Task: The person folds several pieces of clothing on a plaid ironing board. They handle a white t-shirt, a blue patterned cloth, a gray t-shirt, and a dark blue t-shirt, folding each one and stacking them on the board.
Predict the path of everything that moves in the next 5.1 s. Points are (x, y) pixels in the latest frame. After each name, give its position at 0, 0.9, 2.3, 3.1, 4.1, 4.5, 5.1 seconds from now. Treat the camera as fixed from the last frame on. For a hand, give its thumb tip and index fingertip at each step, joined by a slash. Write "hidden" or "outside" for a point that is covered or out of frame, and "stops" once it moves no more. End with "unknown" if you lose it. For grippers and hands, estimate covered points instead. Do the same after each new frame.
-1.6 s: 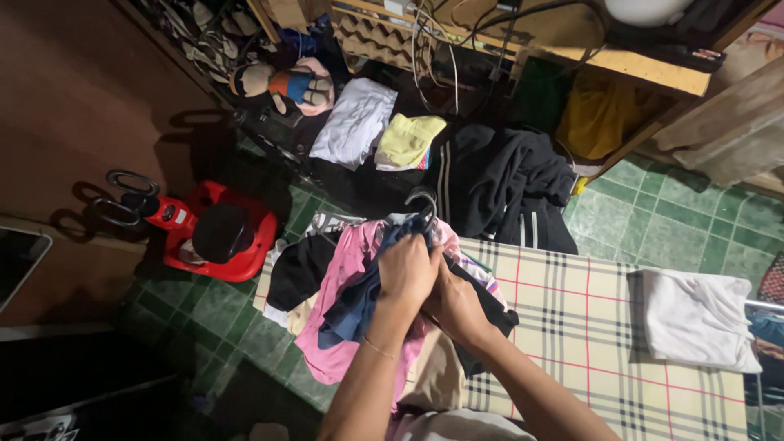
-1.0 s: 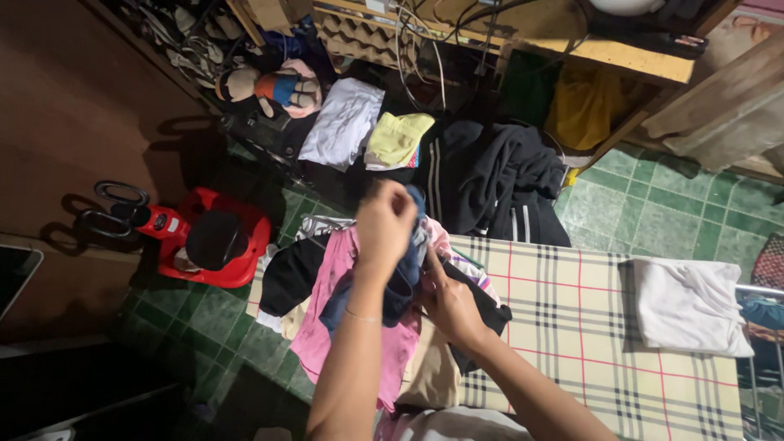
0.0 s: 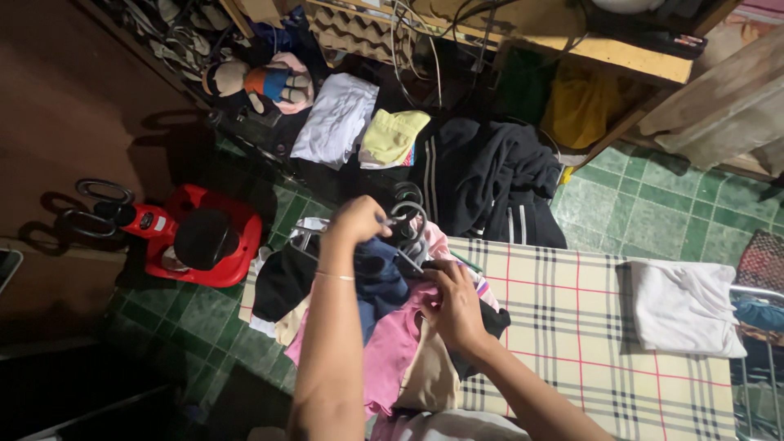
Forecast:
dark blue briefs: (380, 279) (384, 268) (478, 325) (726, 424) stops
gray briefs with black lettered waistband: (405, 239) (405, 191) (501, 213) (603, 333) (594, 313) (656, 330) (753, 383)
left hand: (386, 235)/(381, 221) (400, 174)/(389, 172) (463, 256)/(448, 213) (576, 300)/(566, 269) (563, 321)/(545, 324) (648, 347)/(641, 361) (651, 425)/(657, 373)
right hand: (426, 303)/(426, 273) (423, 303)/(433, 279) (451, 302)/(493, 259) (623, 365)/(625, 354) (618, 358)/(617, 357) (678, 387)/(716, 357) outside

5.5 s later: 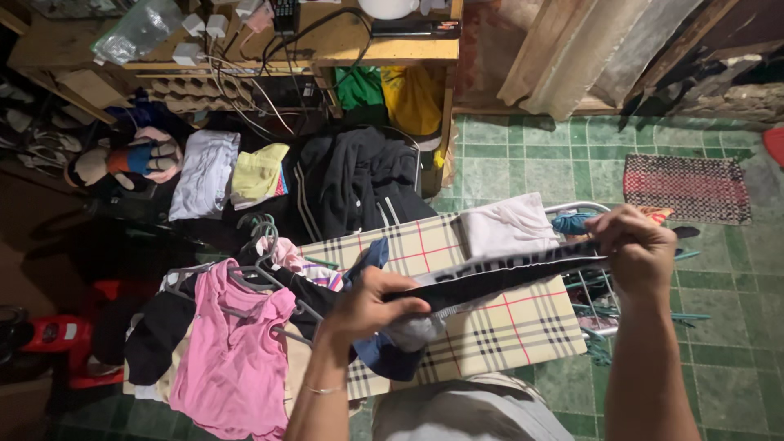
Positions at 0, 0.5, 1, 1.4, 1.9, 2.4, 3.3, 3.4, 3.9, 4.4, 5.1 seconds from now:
dark blue briefs: (382, 337) (382, 337) (382, 337) (382, 337) (382, 337) (359, 298) (188, 246) (212, 235) (405, 227) (456, 219) (440, 246)
gray briefs with black lettered waistband: (490, 284) (452, 247) (430, 256) (439, 273) (416, 277) (406, 284) (388, 285) (392, 300) stops
left hand: (424, 311)/(422, 302) (356, 267)/(360, 248) (361, 318)/(364, 310) (377, 350)/(381, 339) (383, 340)/(370, 340) (362, 284)/(354, 268) (182, 243)/(184, 220) (217, 225)/(230, 214) (423, 270)/(402, 208) (327, 243)/(350, 220) (320, 225)/(320, 239)
right hand: (611, 246)/(600, 243) (557, 227)/(544, 207) (527, 289)/(527, 284) (528, 326)/(525, 308) (462, 293)/(464, 293) (386, 276)/(386, 267) (384, 277)/(381, 269) (376, 270)/(376, 256) (443, 224)/(441, 217) (580, 203)/(591, 209) (567, 231)/(567, 214)

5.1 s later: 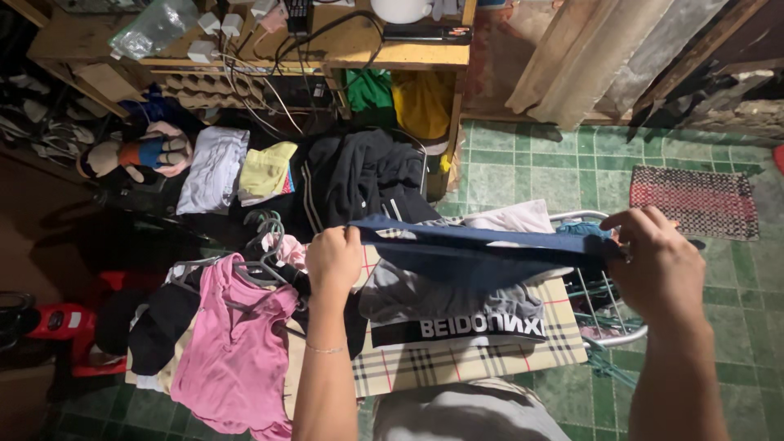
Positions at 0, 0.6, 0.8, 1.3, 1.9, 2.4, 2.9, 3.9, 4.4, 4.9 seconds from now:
dark blue briefs: (480, 251) (472, 188) (467, 226) (453, 277) (453, 274) (457, 279) (451, 268) (457, 276) (451, 272) (457, 275)
gray briefs with black lettered waistband: (456, 304) (456, 304) (456, 304) (456, 304) (456, 304) (456, 304) (420, 310) (450, 308) (451, 291) (449, 285)
left hand: (353, 224)/(351, 238) (324, 204)/(337, 165) (331, 256)/(342, 220) (383, 325)/(396, 307) (415, 355)/(432, 323) (406, 344)/(416, 328) (407, 309)/(398, 307) (439, 326)/(445, 311) (437, 304)/(438, 296) (433, 304)/(439, 285)
right hand: (605, 245)/(607, 227) (614, 189)/(604, 166) (577, 244)/(583, 217) (543, 329)/(523, 287) (508, 351)/(492, 316) (512, 342)/(493, 320) (506, 299)/(505, 291) (479, 326)/(464, 305) (471, 299)/(467, 288) (479, 305)/(471, 287)

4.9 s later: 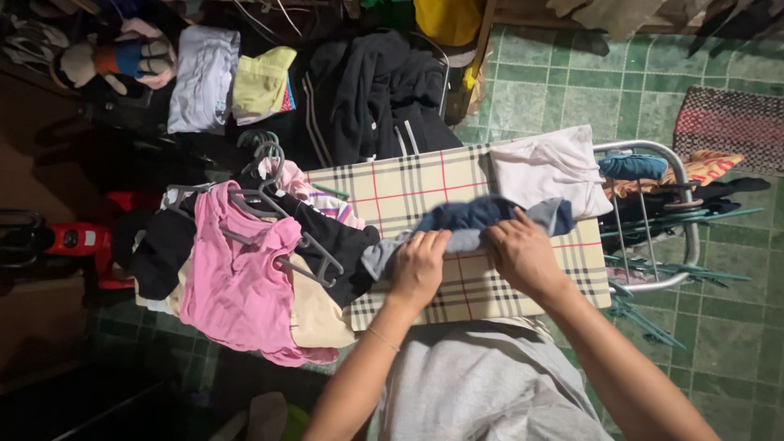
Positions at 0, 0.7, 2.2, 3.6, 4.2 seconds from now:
dark blue briefs: (472, 216) (507, 222) (499, 233) (461, 284) (452, 275)
gray briefs with black lettered waistband: (463, 243) (468, 250) (477, 250) (464, 244) (447, 258)
left hand: (443, 246)/(451, 226) (426, 261)/(424, 249) (460, 254)/(467, 243) (450, 250)/(458, 240) (447, 260)/(439, 224)
right hand: (494, 248)/(487, 228) (437, 274)/(441, 230) (507, 223)/(545, 202) (480, 284)/(453, 262) (462, 264)/(438, 238)

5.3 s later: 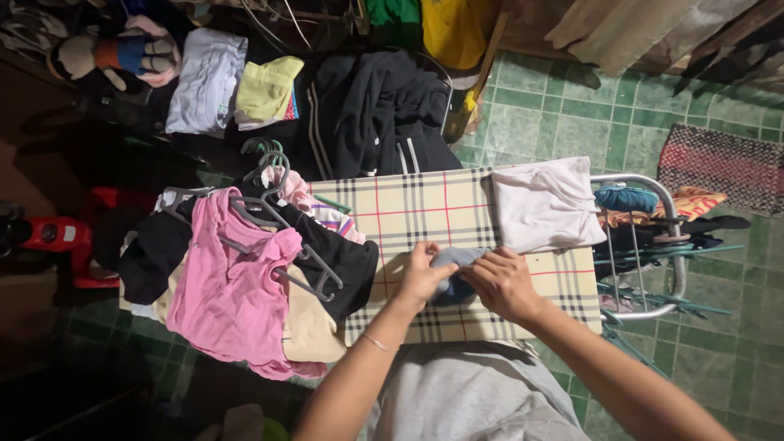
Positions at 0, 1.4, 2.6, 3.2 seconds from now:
dark blue briefs: (456, 287) (467, 280) (461, 274) (467, 275)
left hand: (454, 265)/(442, 248) (448, 270)/(459, 250) (460, 270)/(448, 257) (453, 272)/(444, 254)
right hand: (466, 279)/(465, 272) (475, 275)/(480, 263) (470, 260)/(474, 239) (472, 271)/(471, 247)

